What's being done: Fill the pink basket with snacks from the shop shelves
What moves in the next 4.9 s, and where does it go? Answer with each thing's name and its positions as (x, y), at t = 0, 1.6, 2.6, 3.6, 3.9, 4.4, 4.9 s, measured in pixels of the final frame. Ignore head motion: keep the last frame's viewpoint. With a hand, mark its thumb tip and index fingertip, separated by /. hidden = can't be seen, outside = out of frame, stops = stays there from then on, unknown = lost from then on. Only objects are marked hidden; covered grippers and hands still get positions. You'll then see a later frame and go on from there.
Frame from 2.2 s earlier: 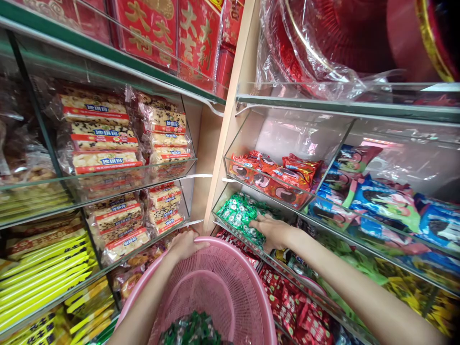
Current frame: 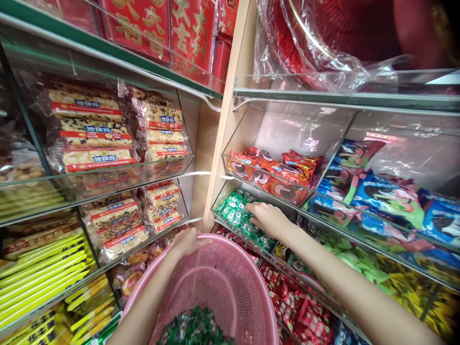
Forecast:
right hand: (254, 219)/(250, 216) outside (262, 246)/(257, 225) (267, 244)/(247, 229) (267, 246)/(250, 232) (265, 243)/(252, 231) (265, 238)/(253, 233)

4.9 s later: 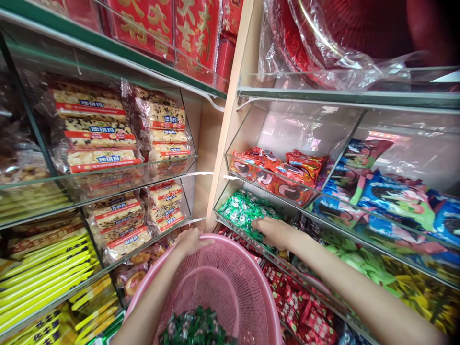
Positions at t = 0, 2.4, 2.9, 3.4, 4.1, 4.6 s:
pink plastic basket: (206, 299) (206, 302) (208, 298) (209, 291) (213, 273) (212, 274)
left hand: (215, 238)/(202, 245) (218, 245)/(205, 248) (221, 243)/(207, 247) (222, 242)/(209, 246) stops

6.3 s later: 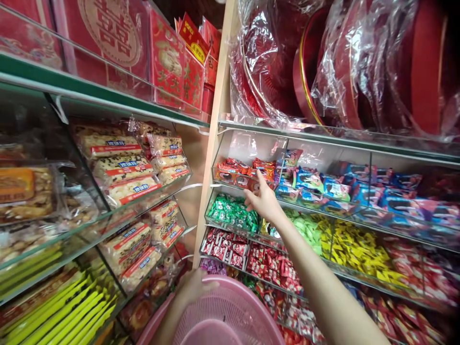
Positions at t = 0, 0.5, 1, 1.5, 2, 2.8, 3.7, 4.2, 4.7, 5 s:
pink plastic basket: (214, 321) (212, 335) (204, 322) (207, 319) (208, 317) (212, 343) outside outside outside outside
handful of green wrapped candies: hidden hidden hidden hidden (236, 220) (237, 243) hidden hidden hidden hidden
left hand: (217, 283)/(206, 287) (220, 294)/(207, 295) (216, 288)/(203, 290) (220, 282)/(207, 283) (222, 280)/(209, 280) (222, 275)/(211, 276) (239, 303)/(224, 299) (246, 311)/(229, 304) (248, 318)/(232, 308) (244, 313)/(228, 300)
right hand: (245, 190)/(259, 169) (243, 217)/(239, 212) (223, 217)/(238, 214) (229, 216)/(236, 216) (231, 217)/(236, 214) (231, 246)/(231, 233) unknown

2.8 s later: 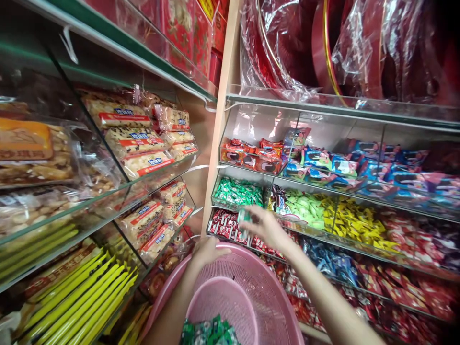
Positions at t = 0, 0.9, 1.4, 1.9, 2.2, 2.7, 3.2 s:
pink plastic basket: (224, 305) (228, 310) (230, 315) (227, 317) (227, 322) (220, 331) (221, 318)
left hand: (230, 249)/(219, 251) (247, 272)/(233, 269) (254, 278)/(238, 273) (256, 283)/(240, 277) (252, 280)/(236, 270) (237, 261)/(222, 258) (241, 264)/(225, 259)

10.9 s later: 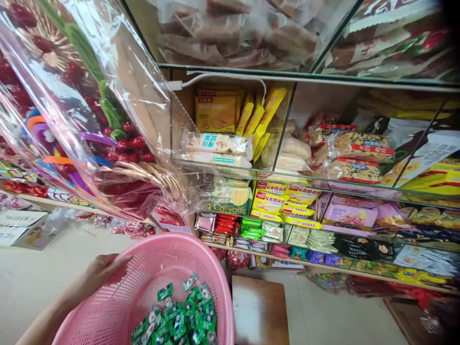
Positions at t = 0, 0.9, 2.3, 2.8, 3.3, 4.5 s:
pink plastic basket: (152, 299) hidden hidden (223, 281) (235, 303) (230, 274)

